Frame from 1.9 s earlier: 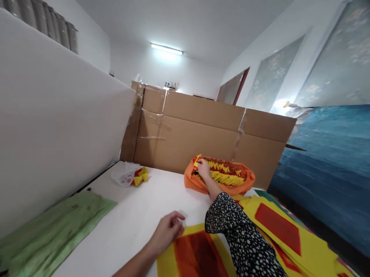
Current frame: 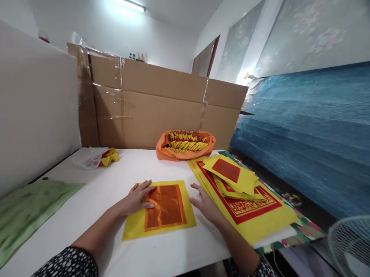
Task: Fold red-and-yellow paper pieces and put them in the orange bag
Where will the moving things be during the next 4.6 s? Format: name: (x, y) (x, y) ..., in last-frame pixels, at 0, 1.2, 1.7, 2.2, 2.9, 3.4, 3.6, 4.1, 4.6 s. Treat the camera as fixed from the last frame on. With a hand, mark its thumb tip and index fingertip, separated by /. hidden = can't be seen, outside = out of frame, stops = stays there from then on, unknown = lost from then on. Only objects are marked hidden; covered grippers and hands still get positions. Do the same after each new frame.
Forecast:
thin stack of yellow-and-red sheets: (227, 171) (217, 185) (208, 176) (163, 173) (165, 184) (163, 208) (163, 208) (163, 211) (163, 215)
yellow paper with red foil centre: hidden hidden hidden hidden (165, 182) (162, 206) (163, 207) (162, 210) (163, 213)
left hand: (155, 206)/(156, 187) (204, 182)/(201, 183) (196, 180)/(193, 169) (144, 180)/(146, 167) (139, 187)/(141, 179) (137, 223)/(148, 209) (135, 223)/(148, 211) (133, 247)/(148, 216) (143, 257)/(154, 232)
right hand: (192, 197)/(192, 186) (229, 209)/(223, 201) (248, 197)/(242, 194) (244, 157)/(244, 159) (193, 188)/(189, 180) (204, 224)/(186, 213) (202, 223)/(186, 214) (193, 239)/(186, 219) (193, 238)/(187, 226)

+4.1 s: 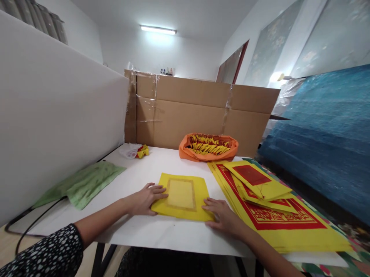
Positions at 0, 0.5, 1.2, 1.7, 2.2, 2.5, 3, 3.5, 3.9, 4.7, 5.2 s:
left hand: (158, 215)/(170, 196) (165, 222)/(174, 208) (163, 191)/(173, 179) (183, 204)/(188, 193) (185, 203)/(188, 190) (184, 202)/(188, 191) (186, 207)/(187, 192) (187, 210)/(186, 189) (164, 216)/(176, 198) (162, 202)/(172, 197) (163, 195)/(166, 195)
right hand: (207, 224)/(201, 208) (207, 224)/(202, 213) (201, 183)/(203, 187) (198, 183)/(201, 187) (198, 182)/(202, 187) (198, 182)/(202, 187) (196, 183)/(196, 179) (180, 221)/(183, 199) (190, 230)/(190, 205) (169, 219)/(170, 196) (179, 198)/(176, 201)

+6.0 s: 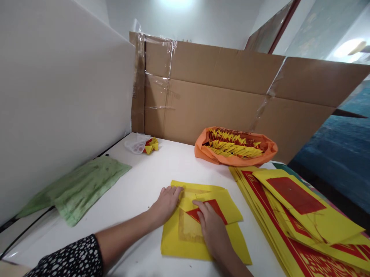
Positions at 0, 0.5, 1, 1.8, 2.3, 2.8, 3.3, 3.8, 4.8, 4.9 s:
yellow paper with red foil centre: (206, 208) (208, 209) (208, 209) (209, 209) (211, 210) (220, 212) (205, 208) stops
left hand: (176, 200)/(183, 193) (187, 222)/(195, 211) (188, 223)/(196, 211) (198, 249)/(205, 219) (194, 223)/(205, 212) (196, 212)/(211, 205) (179, 215)/(190, 212) (178, 201)/(184, 196) (176, 200)/(185, 194) (175, 199)/(185, 193)
right hand: (202, 210)/(194, 203) (199, 213)/(190, 206) (201, 215)/(191, 203) (216, 239)/(204, 225) (216, 239)/(205, 227) (223, 225)/(212, 215) (214, 204)/(206, 192) (196, 212)/(201, 219) (201, 214)/(193, 205) (202, 213)/(193, 205)

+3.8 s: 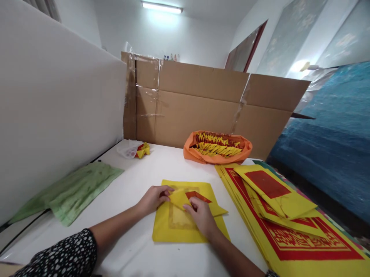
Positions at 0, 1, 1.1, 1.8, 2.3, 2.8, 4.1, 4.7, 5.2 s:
yellow paper with red foil centre: (194, 201) (195, 200) (195, 201) (196, 202) (198, 202) (188, 211) (188, 206) (184, 205) (195, 200)
left hand: (168, 198)/(174, 193) (167, 198)/(175, 192) (166, 197)/(175, 191) (182, 234)/(183, 209) (187, 216)/(201, 202) (180, 221)/(186, 213) (180, 201)/(185, 206) (178, 209)/(181, 196) (189, 195)/(190, 193)
right hand: (184, 205)/(189, 211) (189, 207)/(182, 201) (190, 206)/(182, 200) (195, 238)/(191, 226) (204, 200)/(203, 195) (199, 218)/(192, 217) (198, 211)/(190, 202) (190, 242)/(182, 211) (208, 205)/(225, 187)

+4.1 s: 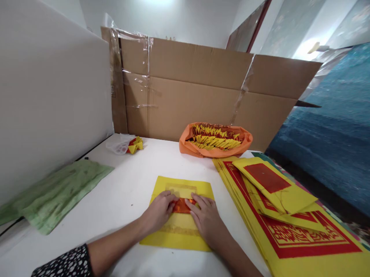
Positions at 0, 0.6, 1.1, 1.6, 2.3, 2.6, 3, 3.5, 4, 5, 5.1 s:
yellow paper with red foil centre: (182, 205) (178, 206) (190, 200) (184, 213) (184, 204) (184, 202) (185, 200) (185, 201) (179, 199) (180, 189) (182, 190)
left hand: (174, 201)/(179, 206) (172, 210)/(175, 195) (184, 195)/(185, 192) (174, 209)/(180, 213) (182, 208)/(182, 209) (181, 205)/(176, 208) (179, 202)/(175, 206) (181, 208)/(183, 197) (172, 189)/(170, 180) (180, 196)/(179, 197) (180, 197)/(182, 197)
right hand: (193, 210)/(185, 201) (184, 246)/(176, 212) (204, 205)/(222, 186) (194, 230)/(179, 224) (189, 211)/(186, 210) (183, 240)/(179, 220) (179, 246)/(179, 217) (177, 245)/(177, 221) (180, 213)/(180, 208) (184, 206)/(181, 192) (187, 204)/(183, 193)

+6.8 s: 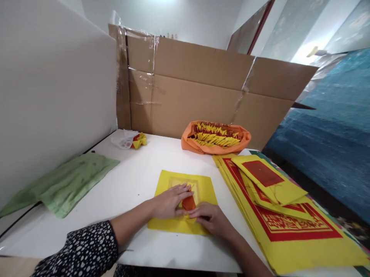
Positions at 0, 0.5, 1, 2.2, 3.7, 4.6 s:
yellow paper with red foil centre: (189, 204) (189, 206) (188, 198) (190, 192) (181, 186) (191, 130)
left hand: (186, 215)/(195, 194) (186, 216)/(194, 196) (185, 201)/(190, 200) (188, 197)/(182, 198) (184, 189)/(184, 178) (179, 204)/(182, 184)
right hand: (194, 217)/(189, 217) (197, 218)/(192, 216) (195, 205)/(192, 199) (183, 229)/(183, 209) (188, 194)/(188, 189) (188, 131)/(191, 130)

